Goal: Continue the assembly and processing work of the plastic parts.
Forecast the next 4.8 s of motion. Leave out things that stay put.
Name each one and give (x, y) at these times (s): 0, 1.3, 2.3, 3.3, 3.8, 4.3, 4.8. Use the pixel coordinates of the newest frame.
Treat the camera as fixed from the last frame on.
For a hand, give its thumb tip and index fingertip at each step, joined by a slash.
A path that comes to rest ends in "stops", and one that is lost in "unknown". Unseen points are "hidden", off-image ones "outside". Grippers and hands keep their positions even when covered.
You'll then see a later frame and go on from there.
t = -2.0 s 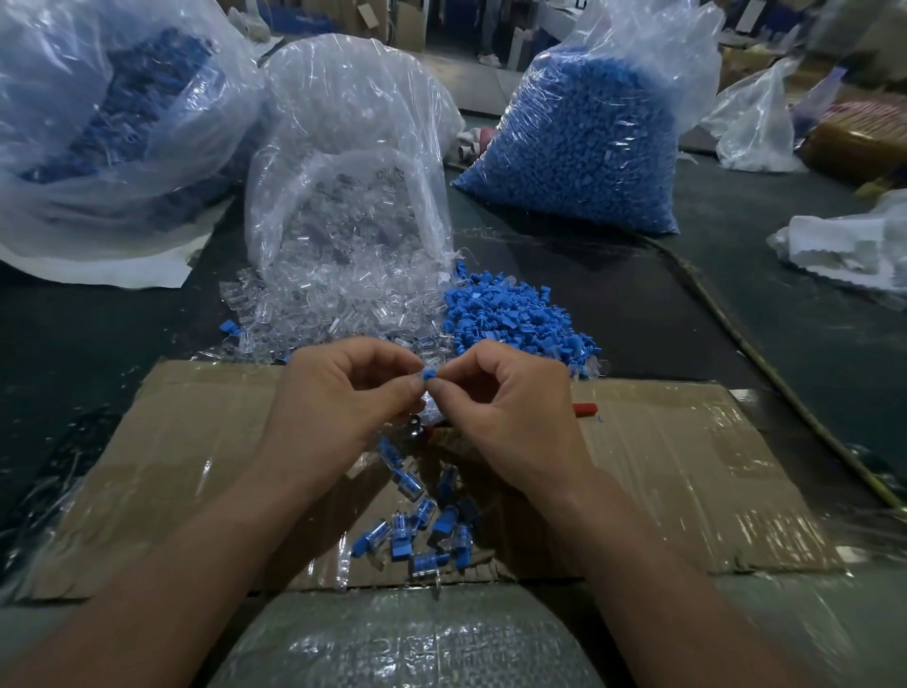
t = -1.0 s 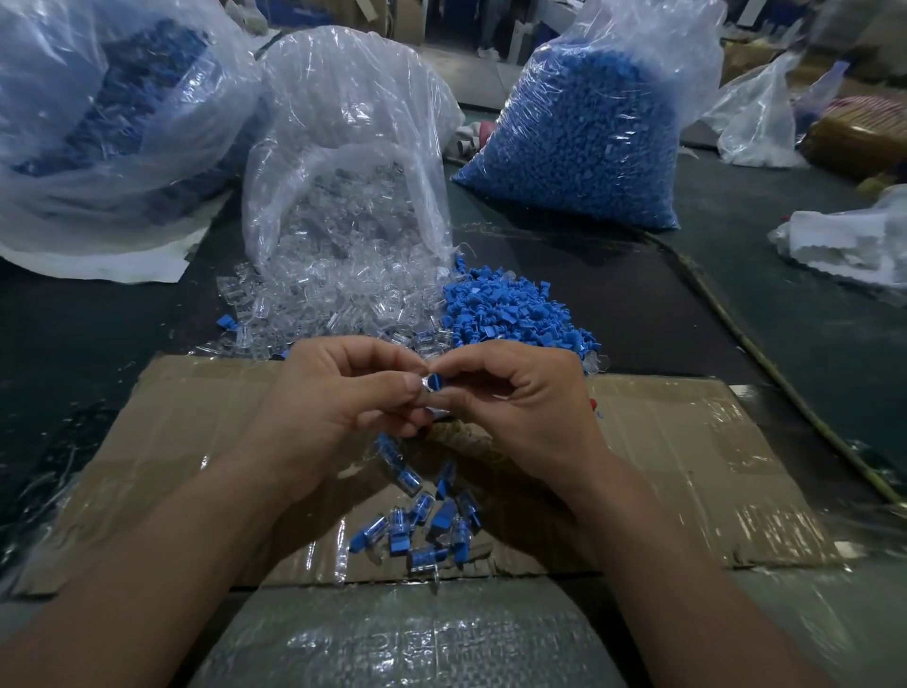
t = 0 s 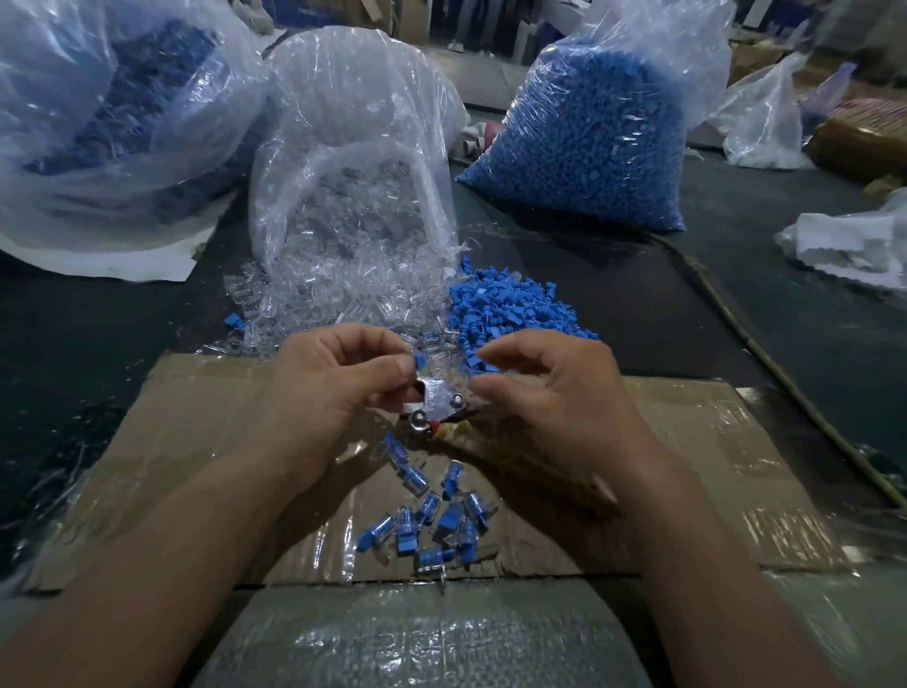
pliers with red and yellow-wrapped handles: (468, 426) (483, 350) (470, 371) (476, 421) (472, 423) (487, 426) (487, 426)
small blue and clear plastic connector: (418, 362) (406, 345) (396, 341) (459, 465) (435, 478) stops
left hand: (414, 375)/(422, 362) (396, 351)/(399, 344) (386, 348)/(394, 342) (452, 459)/(465, 441) (329, 331)/(324, 310) (338, 333)/(345, 338) (373, 362)/(399, 357)
right hand: (459, 385)/(463, 352) (500, 390)/(500, 363) (473, 408)/(480, 397) (455, 470)/(466, 390) (460, 429)/(476, 384) (508, 362)/(514, 367) (535, 344)/(535, 353)

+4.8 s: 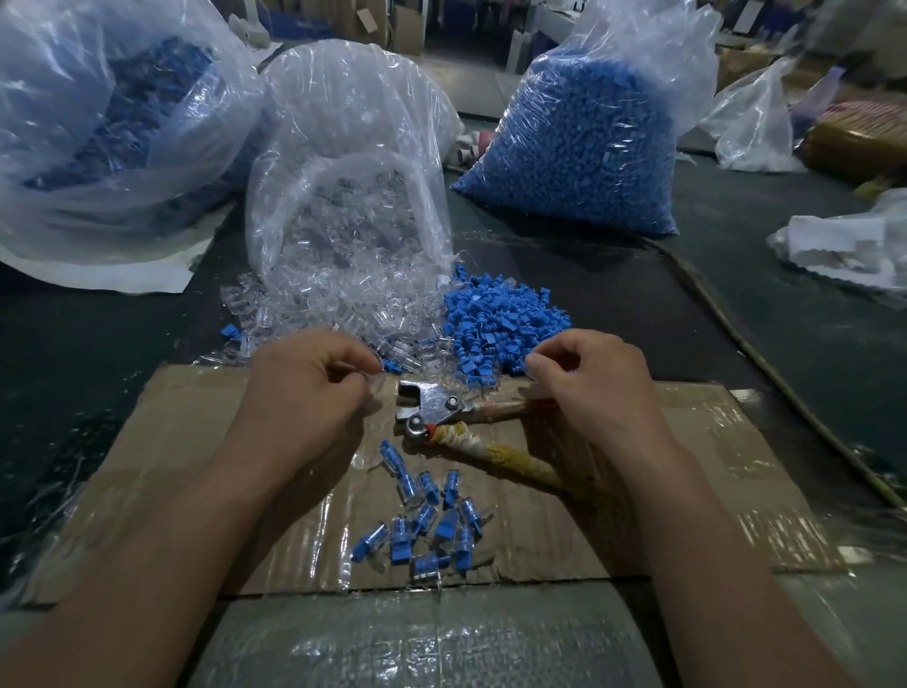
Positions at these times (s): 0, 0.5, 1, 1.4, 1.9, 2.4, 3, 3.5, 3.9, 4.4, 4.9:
left hand: (363, 371)/(389, 367) (382, 387)/(388, 380) (376, 397)/(377, 373) (373, 369)/(376, 358) (380, 365)/(382, 356) (389, 369)/(392, 356) stops
right hand: (525, 351)/(525, 360) (529, 363)/(528, 327) (539, 357)/(522, 341) (528, 354)/(540, 361) (525, 363)/(532, 370) (520, 344)/(526, 350) (539, 363)/(542, 356) (524, 355)/(528, 323) (522, 352)/(522, 348) (510, 361)/(508, 342) (493, 373)/(495, 369)

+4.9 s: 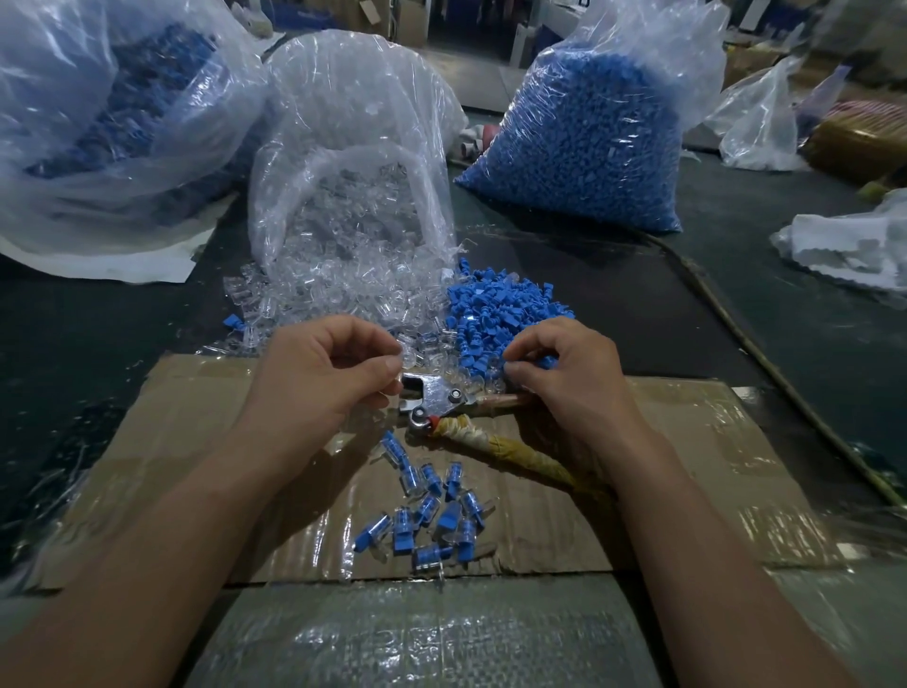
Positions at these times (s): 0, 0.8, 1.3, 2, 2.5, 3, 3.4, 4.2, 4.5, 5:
pliers with red and yellow-wrapped handles: (483, 427) (483, 427) (483, 427) (483, 427) (483, 427) (483, 427) (473, 426) (486, 350) (476, 355) (468, 367)
small clear plastic shell: (405, 359) (419, 358) (425, 365) (427, 379) (428, 380) (422, 376) (400, 351) (389, 335) (399, 337) (402, 342)
small blue plastic insert: hidden (425, 362) (431, 367) (432, 379) (434, 378) (422, 368) (399, 344) (386, 327) (392, 330) (396, 335)
left hand: (398, 365)/(402, 355) (414, 368)/(419, 354) (419, 380)/(425, 363) (424, 391)/(432, 377) (418, 391)/(430, 376) (411, 382)/(419, 374) (389, 360)/(391, 348) (380, 334)/(380, 326) (384, 335)/(387, 329) (389, 339)/(391, 333)
right hand: (499, 365)/(501, 361) (428, 369)/(421, 347) (421, 379)/(420, 330) (423, 389)/(418, 349) (430, 383)/(424, 349) (447, 379)/(448, 340) (489, 492)/(478, 389) (508, 393)/(502, 362) (483, 398)/(483, 359) (464, 409)/(457, 368)

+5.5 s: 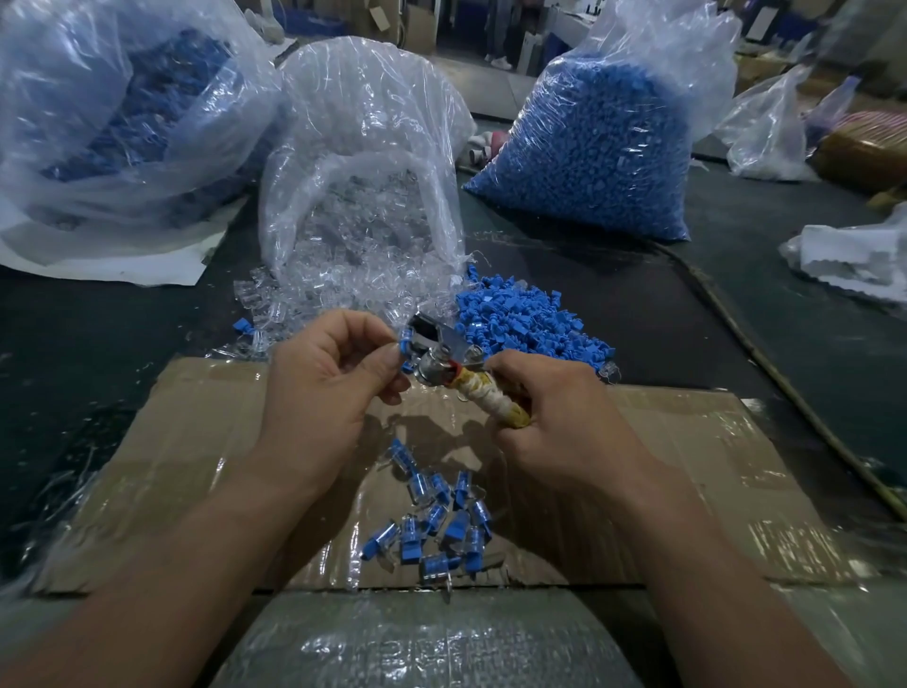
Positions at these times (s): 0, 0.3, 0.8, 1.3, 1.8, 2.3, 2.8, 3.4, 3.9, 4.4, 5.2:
pliers with red and yellow-wrapped handles: (478, 382) (472, 380) (478, 425) (481, 423) (490, 432) stops
small clear plastic shell: (410, 349) (404, 346) (439, 390) (431, 474) stops
small blue plastic insert: (404, 343) (399, 340) (438, 395) (445, 481) stops
small clear plastic shell: hidden hidden hidden hidden hidden hidden hidden (402, 353) (410, 359) (431, 370) (434, 372)
left hand: (397, 351)/(405, 348) (391, 348)/(399, 341) (418, 401)/(434, 389) (441, 424)/(433, 426) (370, 358)/(368, 317) (350, 337)/(355, 316) (391, 355)/(406, 336) (402, 365)/(403, 330) (399, 365)/(400, 353) (429, 380)/(436, 357) (439, 388)/(436, 370)
right hand: (476, 421)/(467, 390) (469, 418)/(459, 374) (460, 469)/(461, 415) (461, 478)/(467, 384) (480, 400)/(490, 368) (513, 365)/(520, 369) (569, 349)/(570, 356) (539, 380)/(544, 387) (544, 364)/(534, 358) (444, 375)/(436, 368) (429, 379)/(424, 341)

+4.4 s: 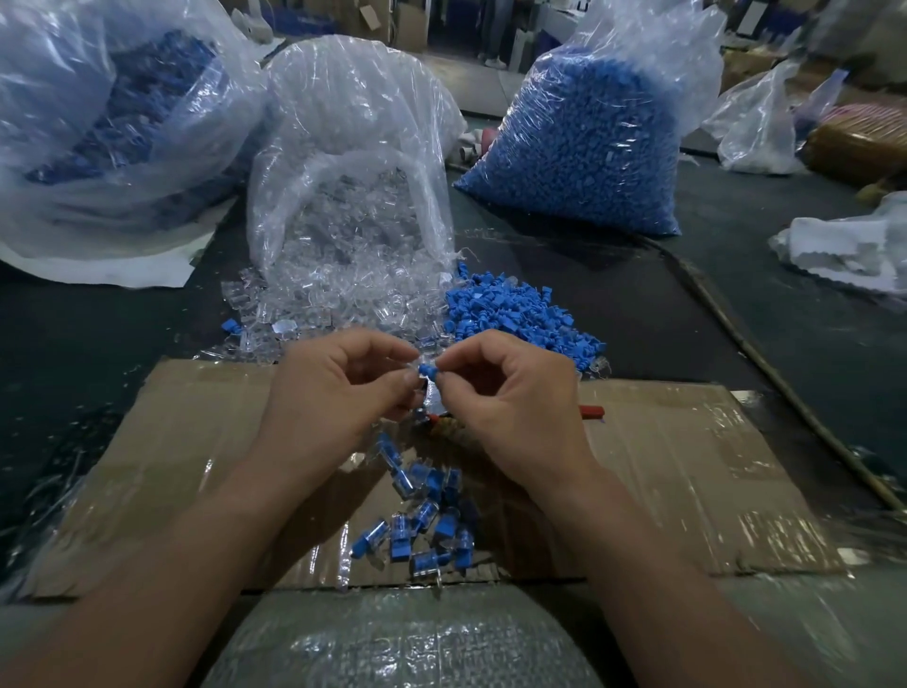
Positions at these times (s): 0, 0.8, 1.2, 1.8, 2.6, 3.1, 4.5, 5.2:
pliers with red and yellow-wrapped handles: (456, 426) (456, 426) (456, 426) (456, 426) (476, 427) (477, 404) (461, 374) (474, 412)
small clear plastic shell: (419, 367) (421, 369) (426, 380) (424, 390) (408, 370) (403, 362) (395, 347) (452, 454)
small blue plastic insert: (428, 370) (426, 368) (432, 379) (428, 390) (406, 362) (398, 356) (388, 343) (449, 464)
left hand: (418, 377)/(424, 354) (426, 385)/(424, 367) (419, 394)/(432, 380) (422, 401)/(426, 395) (396, 375)/(407, 364) (388, 368)/(393, 359) (383, 346)/(390, 342) (450, 454)/(455, 445)
right hand: (432, 373)/(424, 366) (416, 377)/(411, 339) (425, 393)/(418, 349) (428, 396)/(419, 363) (485, 495)/(478, 389) (495, 416)/(494, 394) (457, 405)/(454, 378) (451, 456)/(464, 376)

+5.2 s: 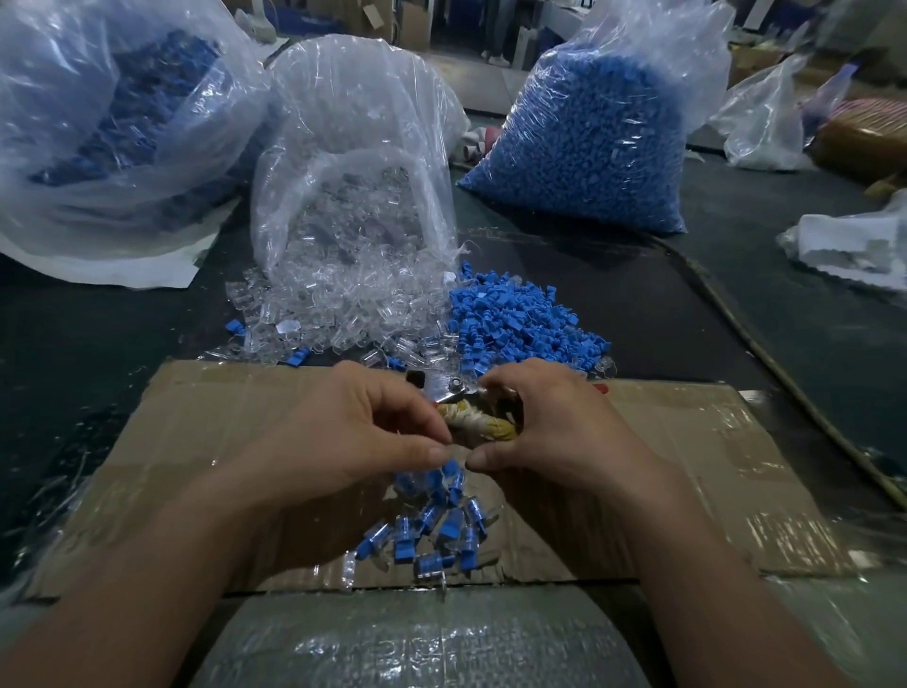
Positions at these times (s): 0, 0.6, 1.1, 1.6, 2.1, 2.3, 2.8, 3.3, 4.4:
small blue plastic insert: hidden hidden hidden hidden hidden hidden hidden (463, 355) (436, 372)
left hand: (452, 457)/(457, 447) (357, 353)/(344, 312) (362, 352)/(355, 352) (372, 352)/(369, 341) (369, 347)/(388, 331) (390, 359)/(389, 358) (401, 366)/(397, 367) (405, 370)/(405, 361) (418, 381)/(422, 370)
right hand: (453, 458)/(467, 377) (461, 426)/(480, 372) (481, 393)/(506, 366) (512, 369)/(525, 353) (570, 341)/(571, 348) (555, 343)/(556, 333) (530, 346)/(532, 332) (454, 370)/(449, 327) (432, 380)/(429, 346)

